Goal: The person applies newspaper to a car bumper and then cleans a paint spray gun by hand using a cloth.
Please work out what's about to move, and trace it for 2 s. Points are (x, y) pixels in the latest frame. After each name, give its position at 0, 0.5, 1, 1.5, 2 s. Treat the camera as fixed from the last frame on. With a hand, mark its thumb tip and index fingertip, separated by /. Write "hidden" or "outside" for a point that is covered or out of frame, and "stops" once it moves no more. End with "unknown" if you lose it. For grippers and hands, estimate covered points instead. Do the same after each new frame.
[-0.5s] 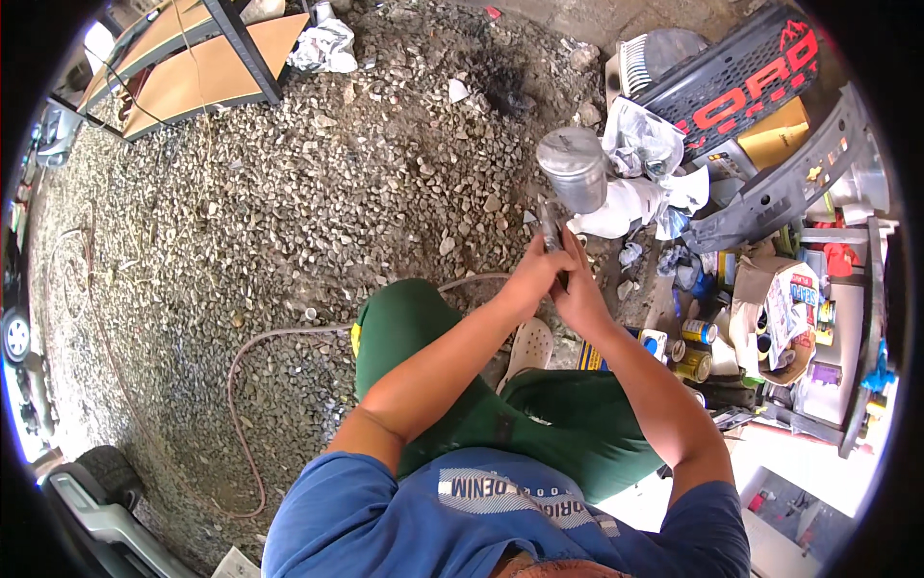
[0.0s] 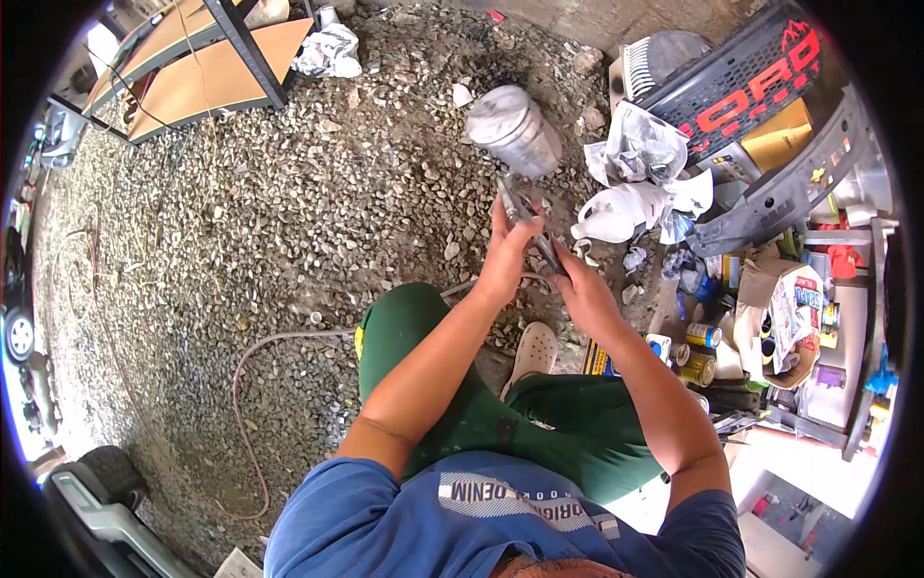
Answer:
metal paint spray gun with cup: (517, 202) (498, 184) (500, 199) (512, 229) (498, 227)
round gray paint cup lid: (498, 114) (544, 95) (578, 146) (602, 196) (605, 192)
left hand: (541, 227)/(528, 201) (510, 205)/(479, 160) (511, 212)/(489, 177) (516, 238)/(503, 204) (505, 238)/(487, 201)
right hand: (560, 280)/(560, 243) (548, 280)/(545, 252) (644, 225)/(654, 208) (568, 220)/(601, 165) (581, 217)/(595, 171)

